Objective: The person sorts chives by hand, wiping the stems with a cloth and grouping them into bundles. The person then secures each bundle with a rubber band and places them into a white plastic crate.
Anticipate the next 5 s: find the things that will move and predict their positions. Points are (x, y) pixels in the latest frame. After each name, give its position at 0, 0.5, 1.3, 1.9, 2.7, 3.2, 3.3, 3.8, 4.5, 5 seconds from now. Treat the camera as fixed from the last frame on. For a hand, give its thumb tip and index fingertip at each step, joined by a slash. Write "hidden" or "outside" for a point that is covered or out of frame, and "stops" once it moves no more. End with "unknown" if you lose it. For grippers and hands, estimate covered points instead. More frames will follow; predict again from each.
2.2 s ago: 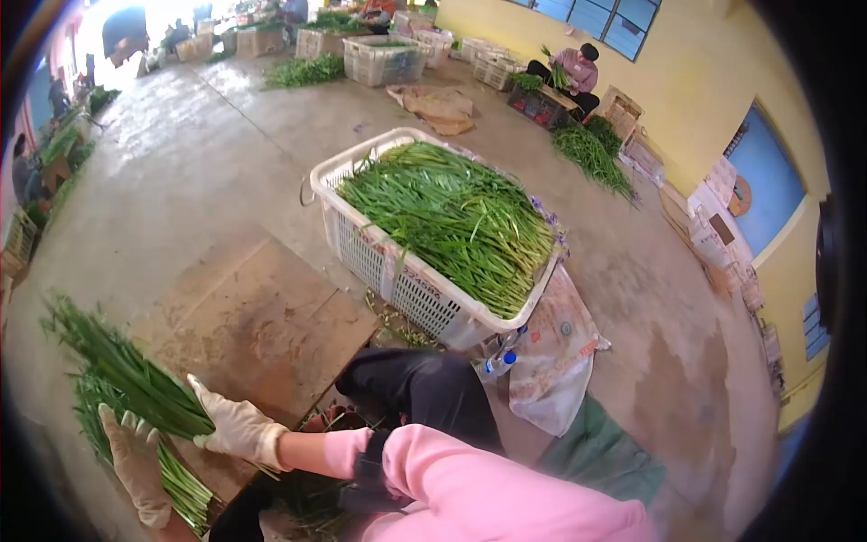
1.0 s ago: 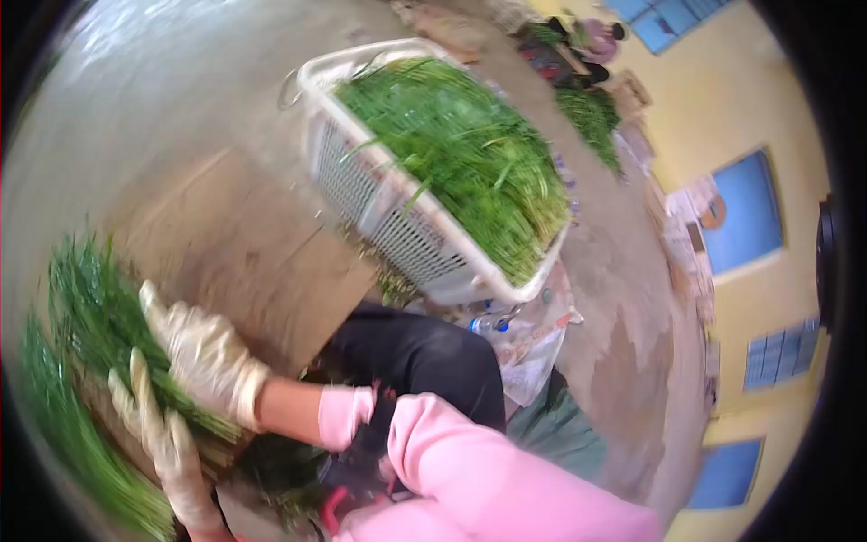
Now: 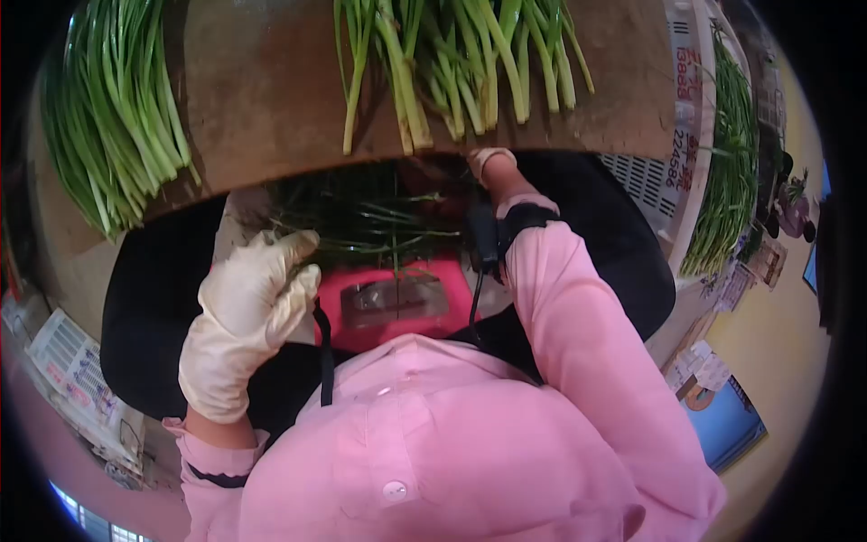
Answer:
large bunch of green chives: (454, 41) (454, 41) (454, 41) (454, 41) (454, 41) (454, 41) (454, 41) outside (400, 28) outside
reddish-brown cloth: (440, 183) (453, 175) (572, 485) (604, 504) (577, 474) (611, 457) (630, 442) (723, 226) (522, 208) (465, 270)
left hand: (311, 272)/(314, 246) (358, 324)/(361, 280) (540, 532)/(595, 426) (641, 529)/(667, 479) (538, 450)/(550, 353) (593, 445)/(611, 368) (585, 417)/(610, 332) outside outside outside
right hand: (465, 131)/(465, 132) (457, 215)/(459, 198) (613, 514)/(622, 501) (605, 535)/(708, 464) (609, 541)/(736, 464) (612, 484)/(720, 393) (645, 413)/(709, 330) (709, 126)/(733, 58) (480, 78)/(480, 20) (416, 114)/(403, 76)

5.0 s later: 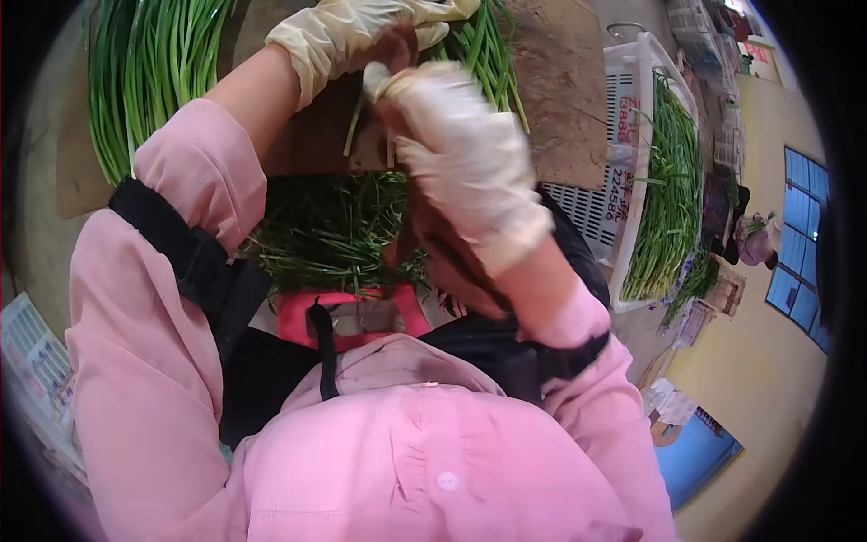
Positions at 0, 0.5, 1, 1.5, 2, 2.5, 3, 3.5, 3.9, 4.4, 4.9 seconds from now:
large bunch of green chives: (461, 38) (442, 38) (508, 18) outside outside (445, 8) (439, 4) stops
reddish-brown cloth: (433, 217) (477, 204) (584, 196) (572, 168) (551, 155) (467, 195) (425, 291) stops
small handful of green chives: hidden hidden hidden hidden hidden hidden hidden hidden (295, 142) (288, 111) (353, 153)
left hand: (437, 34)/outside (438, 26)/outside (511, 14)/outside (491, 45)/(513, 36) (496, 47)/(512, 41) (468, 25)/outside (208, 106)/(229, 81) (281, 179)/(298, 174) (349, 177)/(385, 172) (318, 145)/(379, 136) (355, 204)/(413, 208)
right hand: (407, 136)/(403, 111) (461, 122)/(470, 96) (561, 105)/(585, 77) (540, 174)/(539, 150) (511, 172)/(509, 149) (410, 238)/(400, 223) (443, 137)/(460, 67) (419, 134)/(451, 143) (397, 255)/(423, 249) (471, 182)/(470, 179) (405, 271)/(394, 273)

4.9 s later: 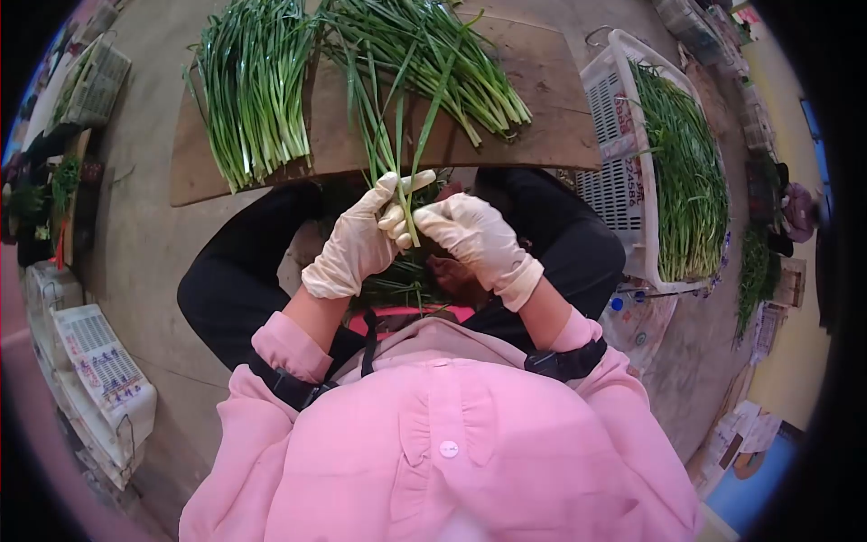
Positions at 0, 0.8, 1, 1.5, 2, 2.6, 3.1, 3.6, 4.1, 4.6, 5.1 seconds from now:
small handful of green chives: (383, 142) (380, 142) (388, 138) (307, 105) (385, 113) (391, 125) (386, 118) (406, 91) (411, 91) (404, 89) (411, 99)
left hand: (388, 172)/(431, 181) (381, 178)/(425, 189) (391, 178)/(427, 189) (335, 132)/(373, 120) (409, 131)/(427, 140) (413, 140)/(434, 147) (406, 133)/(428, 137) (417, 141)/(434, 149) (421, 145)/(437, 152) (419, 140)/(436, 148) (426, 154)/(458, 182)
right hand: (425, 214)/(422, 226) (470, 133)/(464, 137) (434, 209)/(440, 225) (474, 134)/(478, 150) (430, 175)/(437, 167) (431, 164)/(432, 180) (472, 209)/(464, 219) (415, 168)/(403, 191) (430, 173)/(407, 189) (454, 180)/(452, 211) (412, 194)/(406, 231)

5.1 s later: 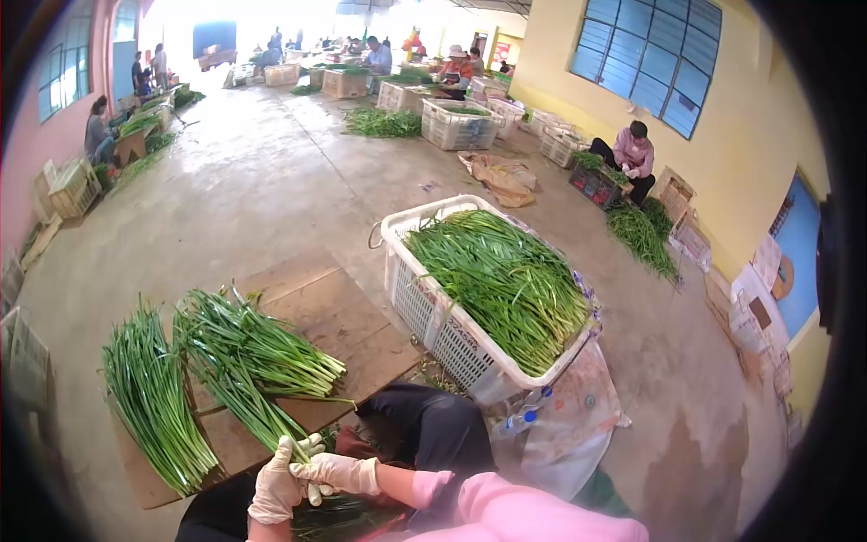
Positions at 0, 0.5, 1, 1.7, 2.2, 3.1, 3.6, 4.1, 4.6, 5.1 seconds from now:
large bunch of green chives: (264, 350) (264, 350) (264, 350) (264, 350) (264, 350) (271, 355) (260, 350) (263, 354) (247, 354) (206, 389)
small handful of green chives: (255, 406) (233, 402) (181, 357) (260, 415) (230, 423) hidden hidden hidden hidden hidden
left hand: (281, 440)/(316, 443) (253, 423)/(269, 406) (226, 386)/(231, 379) (256, 435)/(283, 434) (268, 442)/(262, 435) (156, 413)/(132, 408) (231, 415)/(221, 397) (257, 404)/(252, 388) (270, 415)/(273, 412) (254, 399)/(264, 389)
right hand: (291, 467)/(304, 489) (319, 487)/(339, 504) (336, 467)/(339, 475) (304, 470)/(311, 491) (313, 499)/(320, 501) (316, 404)/(315, 392) (283, 365)/(278, 344) (308, 361)/(325, 316) (303, 395)/(305, 378) (309, 465)/(297, 406)

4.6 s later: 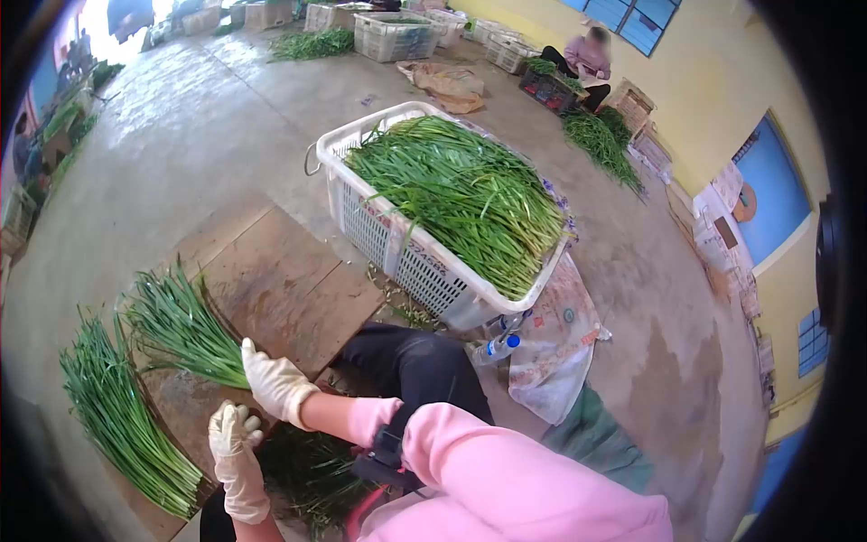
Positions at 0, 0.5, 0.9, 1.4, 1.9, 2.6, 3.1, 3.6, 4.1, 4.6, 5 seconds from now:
large bunch of green chives: (192, 332) (158, 394) (123, 347) (104, 373) (160, 317) (151, 482) (169, 493) (144, 499) (154, 473) (127, 520) (133, 509)
left hand: (225, 410)/(230, 400) (194, 411)/(204, 391) (199, 390)/(174, 364) (191, 445)/(149, 409) (202, 437)/(162, 404) (119, 522)/(114, 508) (141, 529)/(139, 516) (133, 534)/(123, 511) (156, 530)/(149, 507) unknown
right hand: (255, 371)/(254, 348) (282, 463)/(248, 397) (206, 426)/(185, 355) (201, 458)/(152, 384) (207, 464)/(191, 433) (284, 434)/(275, 431) (229, 504)/(217, 502) (293, 460)/(259, 421) (264, 508)/(254, 505) (289, 446)/(250, 417) unknown

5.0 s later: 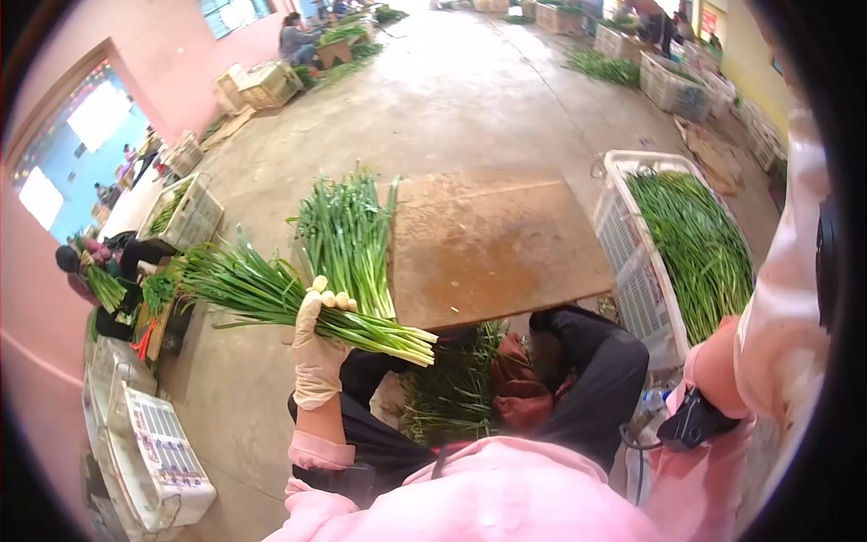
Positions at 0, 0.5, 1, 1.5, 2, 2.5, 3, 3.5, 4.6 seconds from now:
large bunch of green chives: (301, 301) (254, 281) (315, 290) (344, 278) (419, 230) (456, 243) (424, 277) (468, 287) (401, 234)
left hand: (313, 296)/(322, 280) (307, 297)/(320, 282) (325, 285)/(336, 268) (344, 264)/(357, 248) (425, 232)/(451, 237) (484, 370)/(483, 356) (467, 316)/(473, 316) (480, 335)/(488, 328) (447, 300)/(451, 280)

